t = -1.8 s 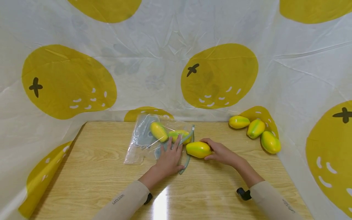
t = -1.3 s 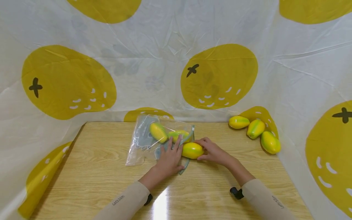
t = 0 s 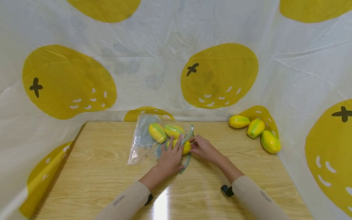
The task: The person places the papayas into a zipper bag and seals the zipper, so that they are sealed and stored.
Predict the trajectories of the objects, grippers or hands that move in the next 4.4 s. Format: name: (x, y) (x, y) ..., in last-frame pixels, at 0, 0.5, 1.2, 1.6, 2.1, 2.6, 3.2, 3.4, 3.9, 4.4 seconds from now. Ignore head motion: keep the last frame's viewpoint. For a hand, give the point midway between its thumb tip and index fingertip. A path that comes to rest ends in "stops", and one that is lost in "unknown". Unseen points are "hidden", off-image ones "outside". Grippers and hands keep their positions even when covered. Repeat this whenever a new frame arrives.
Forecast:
yellow-green papaya: (271, 142) (271, 142) (271, 142) (271, 142) (269, 141) (269, 141) (265, 143) (264, 143) (265, 145) (254, 142)
right hand: (193, 148) (191, 148) (216, 146) (245, 137) (272, 132) (274, 135) (269, 142) (270, 144) (271, 146) (260, 143)

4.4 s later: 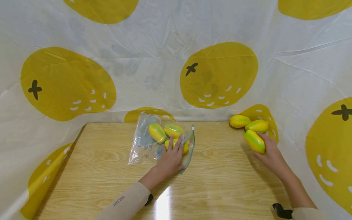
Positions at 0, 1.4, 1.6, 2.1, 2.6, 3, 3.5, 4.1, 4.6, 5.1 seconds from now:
yellow-green papaya: (157, 133) (157, 133) (157, 133) (156, 131) (154, 130) (154, 130) (150, 128) (148, 127) stops
yellow-green papaya: (177, 145) (177, 145) (177, 145) (173, 143) (171, 142) (169, 142) (162, 143) (159, 145) (157, 145) (155, 144)
yellow-green papaya: (255, 141) (204, 143) (201, 145) (197, 147) (194, 148) (193, 147) (188, 147) (184, 148) (182, 148) (179, 148)
right hand: (260, 143) (210, 144) (208, 144) (204, 148) (200, 148) (201, 148) (196, 147) (195, 147) (194, 148) (191, 149)

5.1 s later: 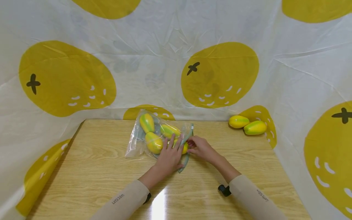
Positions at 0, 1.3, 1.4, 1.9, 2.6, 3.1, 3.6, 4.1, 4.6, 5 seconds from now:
yellow-green papaya: (255, 128) (255, 128) (253, 126) (253, 128) (250, 133) (247, 141) (243, 144) (236, 144) (221, 143) (208, 145)
right hand: (190, 148) (246, 125) (249, 124) (256, 126) (255, 133) (253, 140) (247, 145) (240, 144) (225, 145) (213, 147)

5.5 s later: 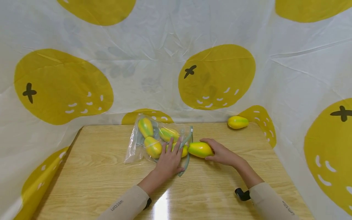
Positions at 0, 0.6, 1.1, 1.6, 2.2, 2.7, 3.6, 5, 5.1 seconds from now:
yellow-green papaya: (153, 147) (153, 147) (148, 149) (144, 149) (142, 148) (140, 147) (137, 145) (133, 143) (133, 143)
yellow-green papaya: (178, 150) (174, 148) (167, 150) (164, 152) (161, 151) (159, 151) (155, 152) (151, 154) (151, 154)
yellow-green papaya: (200, 150) (197, 148) (195, 149) (192, 150) (190, 149) (187, 149) (183, 150) (178, 147) (178, 147)
right hand: (206, 149) (203, 149) (200, 149) (196, 150) (196, 148) (197, 149) (195, 151) (214, 135) (219, 132)

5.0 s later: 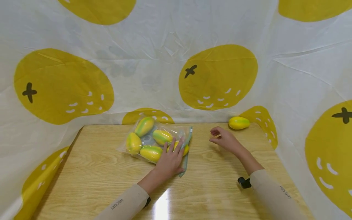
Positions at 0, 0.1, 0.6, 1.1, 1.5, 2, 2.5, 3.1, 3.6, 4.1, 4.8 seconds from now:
yellow-green papaya: (239, 123) (239, 123) (237, 123) (236, 123) (238, 126) (239, 130) (237, 135) (232, 137) (217, 141) (203, 147) (198, 144)
right hand: (214, 136) (220, 132) (237, 120) (240, 123) (244, 126) (244, 130) (245, 136) (239, 138) (225, 142) (210, 148) (204, 145)

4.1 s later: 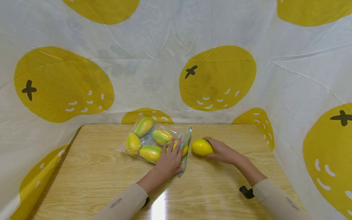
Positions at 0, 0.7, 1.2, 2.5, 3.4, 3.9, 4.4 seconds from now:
yellow-green papaya: (162, 137) (162, 137) (159, 136) (151, 137) stops
yellow-green papaya: (177, 147) (175, 146) (175, 146) (170, 145) (167, 144) stops
yellow-green papaya: (203, 147) (198, 145) (194, 143) (188, 142) (186, 141) (184, 141) (183, 141)
right hand: (209, 148) (203, 146) (200, 143) (196, 145) (196, 144) (194, 144) (193, 144)

